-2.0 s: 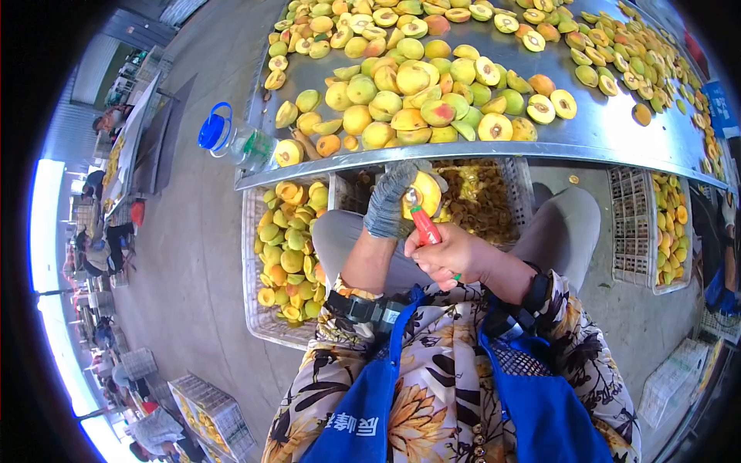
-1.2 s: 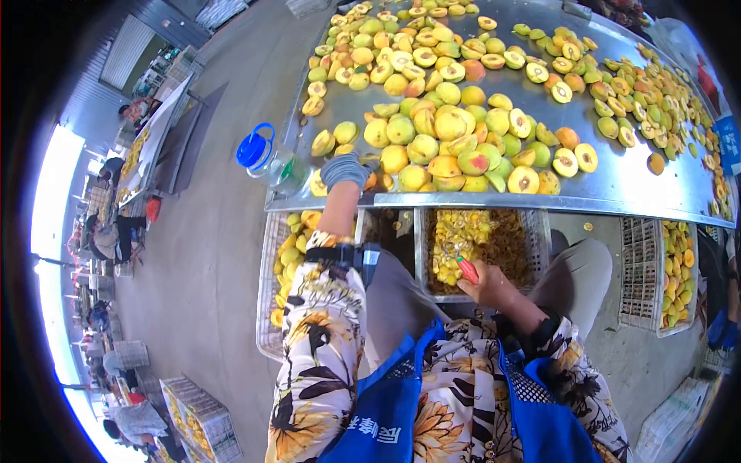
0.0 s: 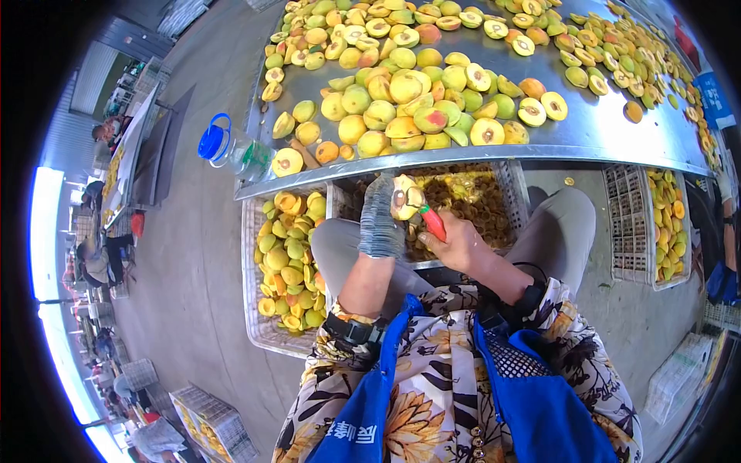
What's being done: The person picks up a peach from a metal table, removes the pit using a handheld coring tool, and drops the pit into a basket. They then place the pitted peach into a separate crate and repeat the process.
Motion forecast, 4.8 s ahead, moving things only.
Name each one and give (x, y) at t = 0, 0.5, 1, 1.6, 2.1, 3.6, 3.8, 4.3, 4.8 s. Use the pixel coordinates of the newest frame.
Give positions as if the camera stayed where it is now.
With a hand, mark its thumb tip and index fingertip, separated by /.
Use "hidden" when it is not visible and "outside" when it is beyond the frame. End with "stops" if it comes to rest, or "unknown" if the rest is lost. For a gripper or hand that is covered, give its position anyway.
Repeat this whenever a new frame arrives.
red-handled coring tool: (432, 221) (435, 224) (422, 229) (409, 237) (438, 225) (413, 226) (410, 233) (404, 234) (401, 234)
yellow-green peach half: (405, 198) (426, 194) (415, 200) (405, 212) (306, 230) hidden hidden hidden hidden
small orange peach half: (326, 152) (326, 152) (326, 152) (326, 152) (326, 152) (397, 197) (391, 207) (386, 210) (394, 208)
left hand: (384, 182)/(392, 175) (410, 181)/(414, 172) (394, 178)/(401, 176) (396, 186)/(410, 191) (292, 210)/(295, 210) (375, 177)/(391, 177) (377, 170)/(394, 184) (358, 174)/(390, 188) (370, 170)/(392, 192)
right hand: (424, 237)/(436, 224) (435, 242)/(440, 232) (425, 254)/(420, 249) (407, 271)/(400, 265) (437, 252)/(432, 250) (413, 241)/(418, 231) (414, 247)/(416, 239) (403, 265)/(396, 261) (398, 269)/(389, 264)

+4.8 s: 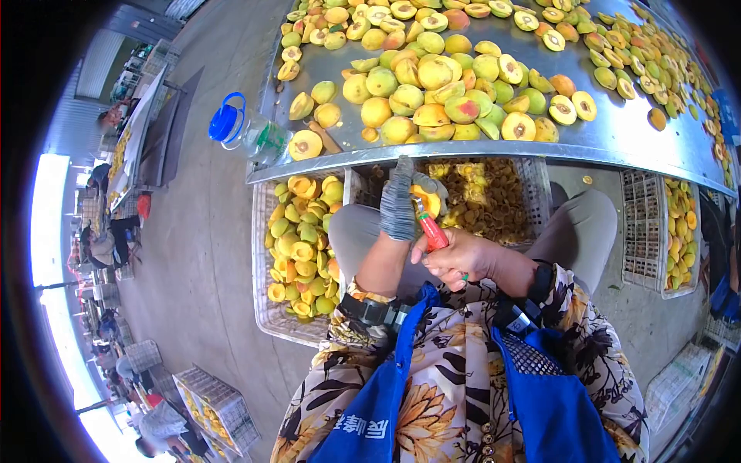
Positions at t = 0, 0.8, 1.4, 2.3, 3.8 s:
red-handled coring tool: (431, 229) (494, 213) (475, 209) (454, 196) (497, 196)
yellow peach half: (326, 115) (326, 115) hidden hidden (463, 205)
left hand: (401, 159)/(424, 185) (326, 206)/(312, 214) (345, 115)/(332, 99) (368, 122)/(352, 113) (438, 187)/(467, 194)
right hand: (427, 266)/(417, 261) (492, 226)/(501, 221) (469, 223)/(477, 204) (448, 209)/(457, 192) (477, 208)/(481, 186)

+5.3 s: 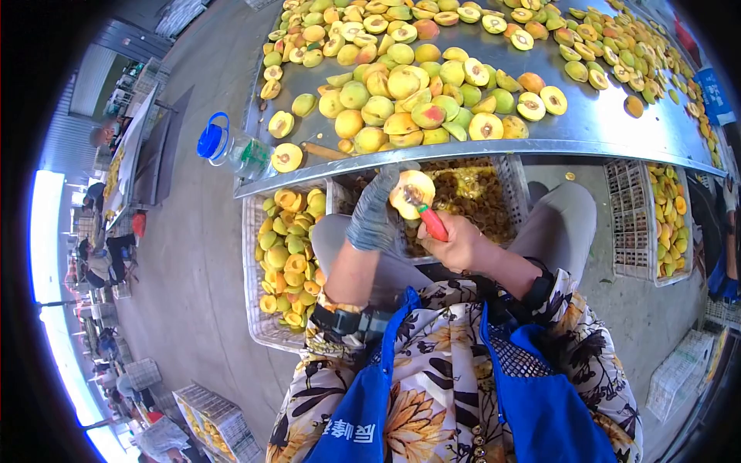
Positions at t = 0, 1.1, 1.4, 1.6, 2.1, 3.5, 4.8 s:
red-handled coring tool: (431, 220) (414, 232) (416, 230) (418, 233) (421, 232) (432, 212) (450, 194)
yellow peach half: (412, 193) (400, 209) (405, 201) (411, 207) (413, 204) (411, 195) hidden
left hand: (396, 167)/(412, 170) (388, 177)/(412, 183) (395, 183)/(403, 179) (400, 179)/(408, 182) (410, 176)/(415, 185) (383, 169)/(394, 166) (351, 153)/(333, 144)
right hand: (427, 243)/(423, 234) (413, 264)/(403, 259) (406, 250)/(418, 239) (408, 257)/(411, 253) (413, 254)/(410, 250) (417, 231)/(417, 228) (446, 214)/(454, 191)

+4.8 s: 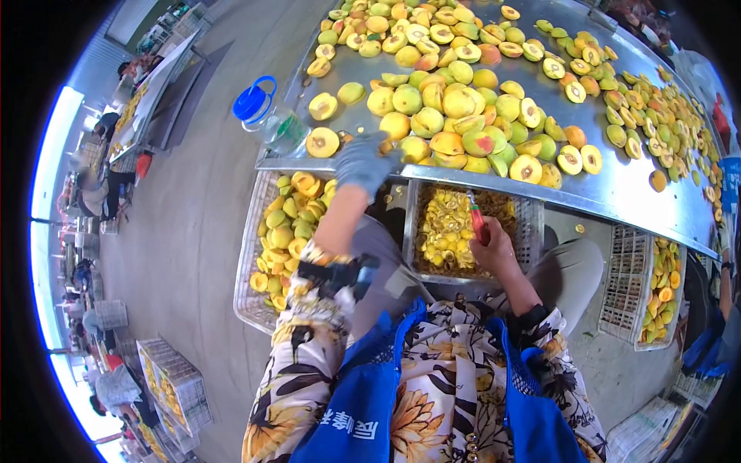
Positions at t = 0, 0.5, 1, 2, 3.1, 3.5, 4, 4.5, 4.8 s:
red-handled coring tool: (478, 225) (474, 235) (467, 213) (458, 233) (462, 245) (472, 229) (494, 219) (456, 220) (461, 232)
large yellow peach half: (413, 149) (409, 151) (403, 154) (442, 208) (461, 216) (444, 209) (461, 224) (430, 206) (439, 209)
left hand: (398, 159)/(380, 145) (424, 153)/(409, 128) (378, 151)/(395, 132) (438, 183)/(451, 184) (450, 197)/(458, 191) (435, 178)/(451, 184) (446, 181)/(464, 191) (408, 186)/(425, 181) (413, 180)/(436, 185)
right hand: (470, 242)/(482, 222) (469, 253)/(477, 237) (453, 226)/(468, 214) (459, 251)/(462, 235) (462, 262)/(469, 249) (458, 243)/(467, 229) (477, 225)/(471, 219) (444, 226)/(450, 219) (455, 244)/(463, 224)

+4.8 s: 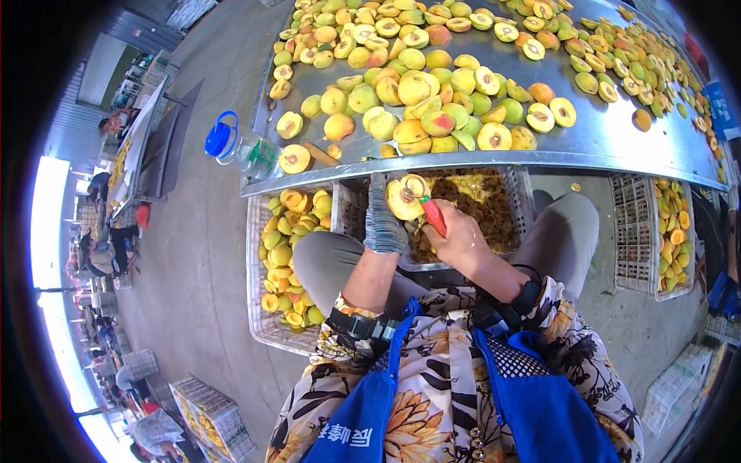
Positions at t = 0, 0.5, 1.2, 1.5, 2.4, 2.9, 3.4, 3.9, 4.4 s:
red-handled coring tool: (432, 214) (440, 218) (437, 225) (435, 228) (425, 222) (422, 229) (425, 227) (409, 227) (457, 239)
large yellow peach half: (408, 197) (428, 195) (413, 201) (423, 206) (401, 199) (412, 205) (413, 201) (411, 199) (323, 216)
left hand: (375, 174)/(400, 173) (409, 172)/(419, 171) (398, 170)/(420, 175) (416, 176)/(426, 180) (386, 181)/(399, 177) (400, 181)/(412, 188) (400, 178)/(413, 185) (394, 176)/(410, 180) (305, 202)/(312, 198)
right hand: (428, 227)/(433, 206) (444, 233)/(448, 218) (440, 242)/(438, 229) (439, 247)/(440, 234) (427, 238)/(428, 227) (418, 253)/(419, 247) (425, 242)/(426, 230) (407, 253)/(404, 244) (459, 244)/(460, 236)

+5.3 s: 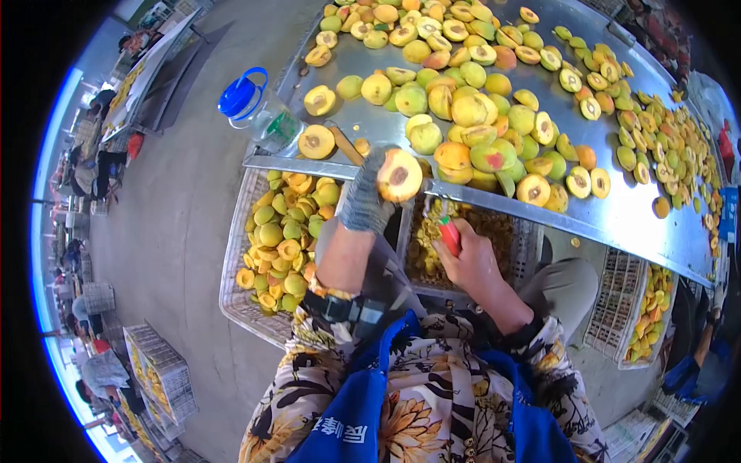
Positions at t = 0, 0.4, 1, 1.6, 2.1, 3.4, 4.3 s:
red-handled coring tool: (449, 234) (464, 243) (452, 250) (486, 238) (474, 241) (460, 263) (450, 269)
blushed yellow peach half: (398, 175) (448, 208) (438, 219) (450, 250) (441, 216) (457, 235) (450, 239)
left hand: (380, 150)/(391, 146) (439, 195)/(445, 178) (437, 196)/(454, 199) (443, 187)/(467, 199) (425, 196)/(441, 195) (462, 209)/(463, 204) (449, 215)/(455, 214)
right hand: (439, 245)/(450, 232) (448, 256)/(465, 246) (449, 264)/(456, 249) (464, 254)/(472, 236) (457, 247)/(469, 239) (448, 279)/(454, 274) (438, 290)/(438, 287)

